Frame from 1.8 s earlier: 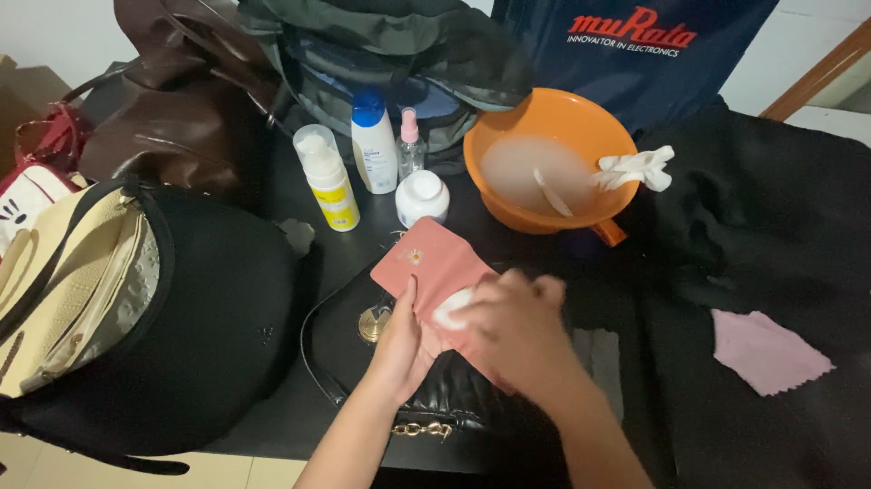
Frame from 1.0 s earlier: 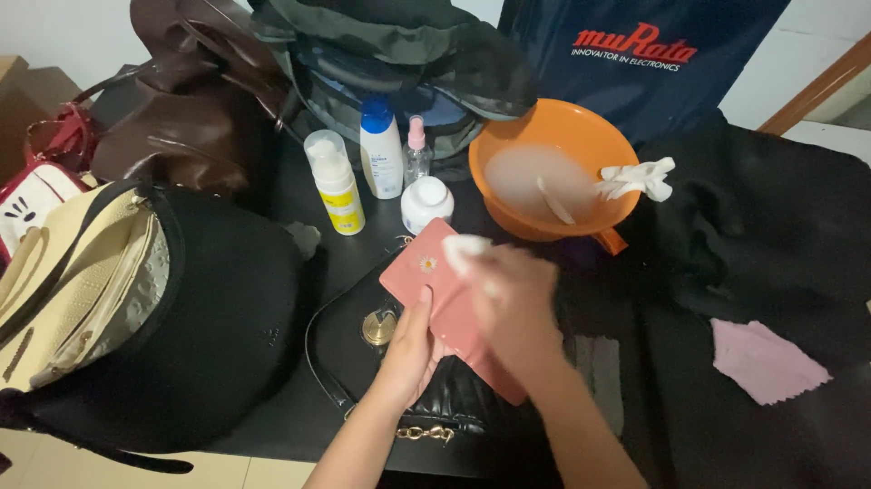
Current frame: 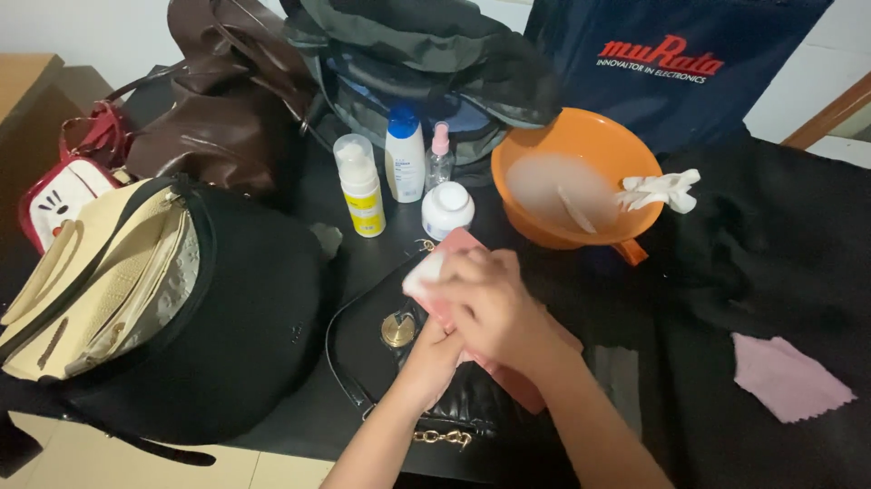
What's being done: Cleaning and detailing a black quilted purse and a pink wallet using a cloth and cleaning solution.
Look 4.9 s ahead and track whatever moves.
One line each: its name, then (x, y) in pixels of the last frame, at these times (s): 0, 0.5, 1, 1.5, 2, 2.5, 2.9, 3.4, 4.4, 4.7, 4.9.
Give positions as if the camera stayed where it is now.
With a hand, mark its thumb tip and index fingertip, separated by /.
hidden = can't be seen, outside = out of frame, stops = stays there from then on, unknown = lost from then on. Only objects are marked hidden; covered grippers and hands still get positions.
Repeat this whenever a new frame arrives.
pink wallet with daisy: (479, 319) (483, 322) (474, 319) (481, 316) (484, 299) (475, 301) (482, 312) stops
white cleaning wipe: (425, 276) (421, 277) (443, 246) (474, 319) (469, 318) (490, 307) (516, 264) (497, 290) (565, 299) (536, 319) (468, 413)
left hand: (475, 325)/(487, 296) (486, 343)/(486, 309) (422, 292)/(490, 276) (409, 288)/(476, 269) (423, 286)/(478, 279) (433, 281)/(473, 274) (425, 280)/(470, 274) (431, 284)/(473, 277) (476, 314)/(466, 290) (482, 319)/(468, 288) (459, 298)/(474, 302)
right hand: (452, 293)/(421, 291) (456, 294)/(414, 294) (475, 271)/(435, 255) (509, 323)/(466, 335) (489, 342)/(462, 327) (496, 329)/(488, 320) (521, 294)/(517, 275) (494, 312)/(486, 297) (576, 330)/(570, 291) (548, 364)/(522, 330) (522, 433)/(469, 426)

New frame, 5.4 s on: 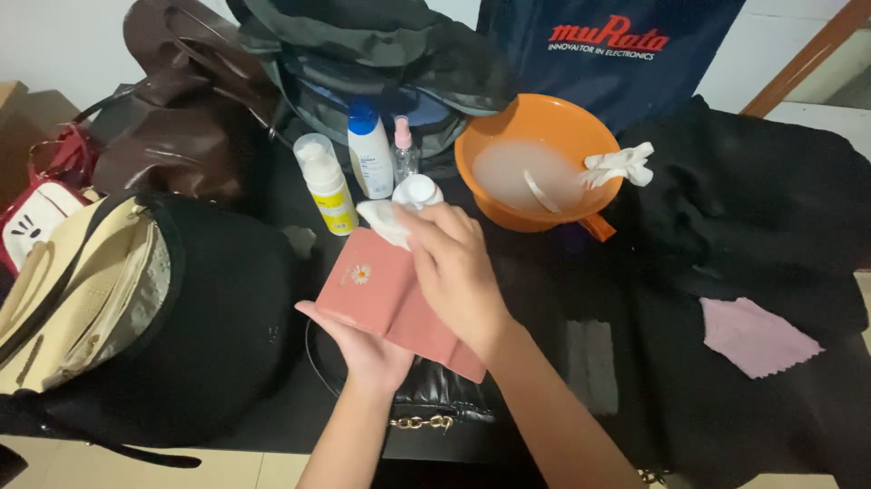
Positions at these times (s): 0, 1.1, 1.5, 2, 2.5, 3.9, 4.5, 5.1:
white cleaning wipe: (385, 220) (366, 416) (398, 238) (380, 307) (368, 398) (434, 273) (459, 299) (484, 312)
left hand: (293, 295)/(368, 238) (322, 286)/(414, 249) (317, 290)/(400, 249) (306, 292)/(407, 247) (309, 290)/(407, 247) (315, 295)/(402, 248) (327, 279)/(397, 242) (349, 269)/(403, 244)
right hand: (412, 238)/(389, 214) (379, 361)/(361, 376) (412, 267)/(398, 238) (428, 300)/(403, 291) (428, 355)/(390, 365) (480, 304)/(443, 284) (483, 349)/(453, 323) (484, 355)/(473, 334)

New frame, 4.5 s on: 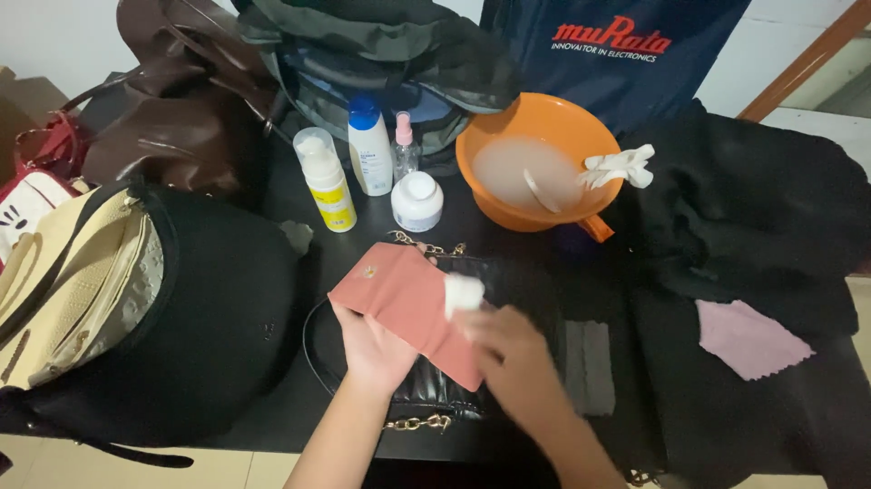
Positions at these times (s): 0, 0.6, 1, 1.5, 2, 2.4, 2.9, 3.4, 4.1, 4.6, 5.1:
pink wallet with daisy: (411, 311) (415, 312) (418, 307) (407, 326) (401, 316) (398, 318) (395, 308) (393, 305) (393, 311) (406, 310) (396, 309)
white cleaning wipe: (463, 295) (487, 308) (450, 371) (432, 459) (362, 403) (472, 307) (358, 393) (365, 342) (336, 355) (341, 279) (345, 284)
left hand: (330, 273)/(402, 235) (352, 263)/(407, 238) (361, 268)/(407, 247) (342, 282)/(403, 250) (324, 272)/(405, 237) (319, 286)/(408, 243) (318, 279)/(409, 241) (316, 280)/(412, 239) (305, 305)/(396, 255) (385, 298)/(422, 274) (350, 304)/(344, 293)
right hand: (486, 346)/(456, 319) (487, 352)/(475, 331) (490, 371)/(479, 365) (438, 433)/(418, 429) (394, 420)/(374, 414) (478, 348)/(472, 335) (391, 393)/(357, 374) (379, 388)/(350, 354) (372, 328)/(340, 308) (328, 322)/(369, 287) (381, 315)/(340, 293)

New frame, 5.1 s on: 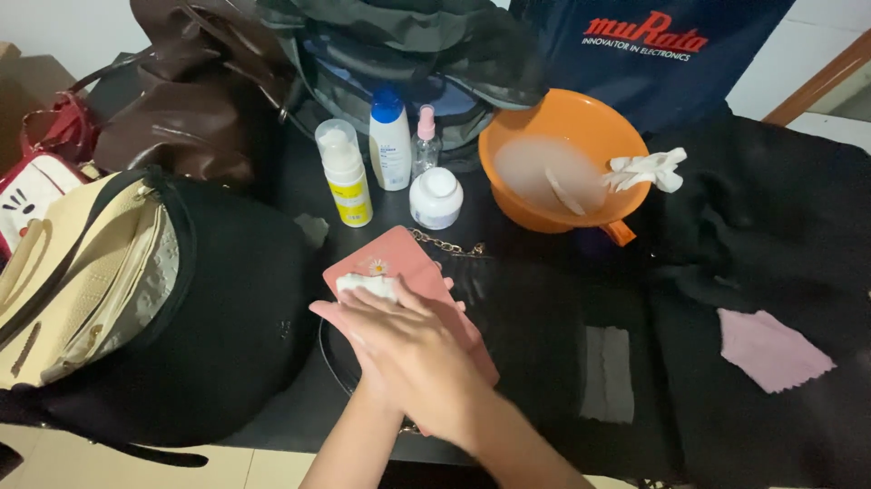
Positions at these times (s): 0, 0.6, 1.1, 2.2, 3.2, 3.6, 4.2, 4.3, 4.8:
pink wallet with daisy: (415, 312) (404, 326) (409, 325) (451, 332) (497, 332) (496, 328) (507, 326) (514, 322) (502, 306)
white cleaning wipe: (367, 287) (436, 281) (494, 364) (720, 370) stops
left hand: (368, 305)/(363, 294) (322, 299)/(411, 259) (315, 297)/(425, 246) (467, 392)/(489, 261) (414, 313)/(439, 323) (447, 404)/(433, 267) (486, 401)/(475, 281) (496, 400)/(471, 270) (487, 356)/(438, 267)
right hand: (403, 319)/(362, 296) (468, 340)/(433, 280) (543, 352)/(515, 326) (562, 404)/(533, 355) (578, 354)/(587, 328) (562, 397)/(592, 281) (563, 404)/(586, 276) (567, 409)/(601, 272) (545, 370)/(580, 275)

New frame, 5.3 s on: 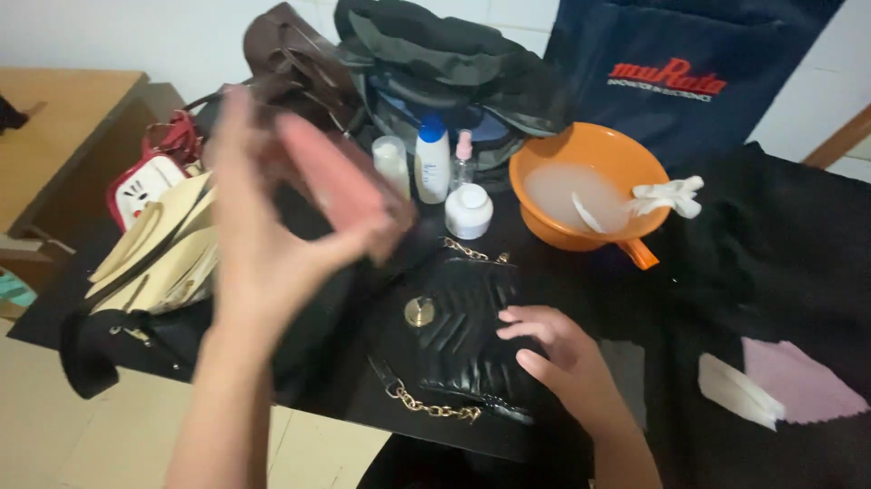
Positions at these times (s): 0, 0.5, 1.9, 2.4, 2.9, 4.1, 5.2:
pink wallet with daisy: (343, 183) (258, 236) (280, 247) stops
white cleaning wipe: (740, 390) (740, 390) (721, 377) (728, 363) (506, 330) (522, 317) (528, 342)
black quilted purse: (474, 334) (474, 334) (474, 334) (495, 346) (474, 336) (504, 307) (504, 307)
left hand: (386, 227)/(242, 98) (181, 288)/(171, 152) (484, 344)/(480, 301) (557, 441)/(575, 353) (470, 419)/(492, 406) (551, 372)/(538, 319) (546, 379)/(534, 338)
right hand: (518, 351)/(507, 319) (552, 325)/(535, 315) (705, 372)/(704, 329) (736, 358)/(731, 350) (547, 338)/(543, 297) (611, 365)/(612, 324) (582, 356)/(580, 326)

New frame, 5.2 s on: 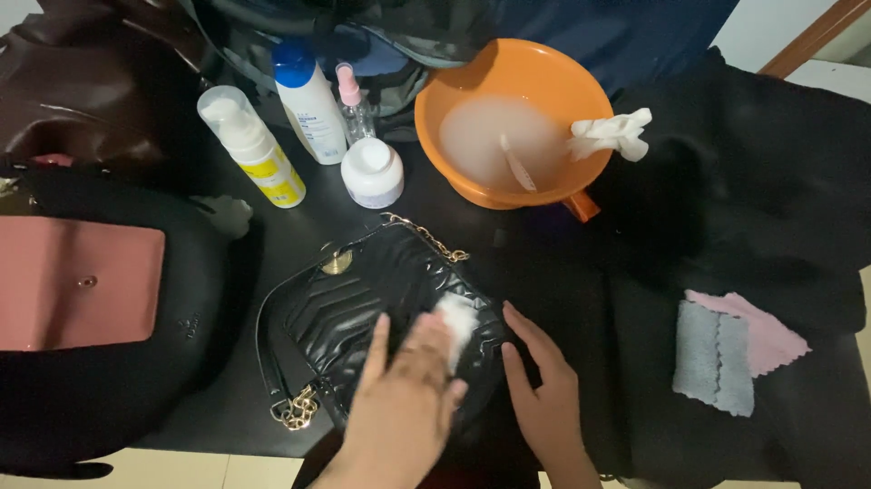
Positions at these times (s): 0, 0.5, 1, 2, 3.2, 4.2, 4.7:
white cleaning wipe: (455, 326) (444, 282) (484, 326) (423, 412) (427, 329) (405, 319) (417, 250)
left hand: (465, 384)/(453, 333) (464, 323)/(437, 272) (498, 389)/(498, 337) outside/(434, 425) (468, 439)/(450, 340) (467, 416)/(434, 323) (476, 306)/(444, 249)
right hand: (507, 350)/(506, 311) (506, 350)/(507, 312) (510, 348)/(509, 310) (507, 347)/(507, 304) (509, 350)/(496, 311) (501, 361)/(483, 322) (494, 368)/(460, 359)

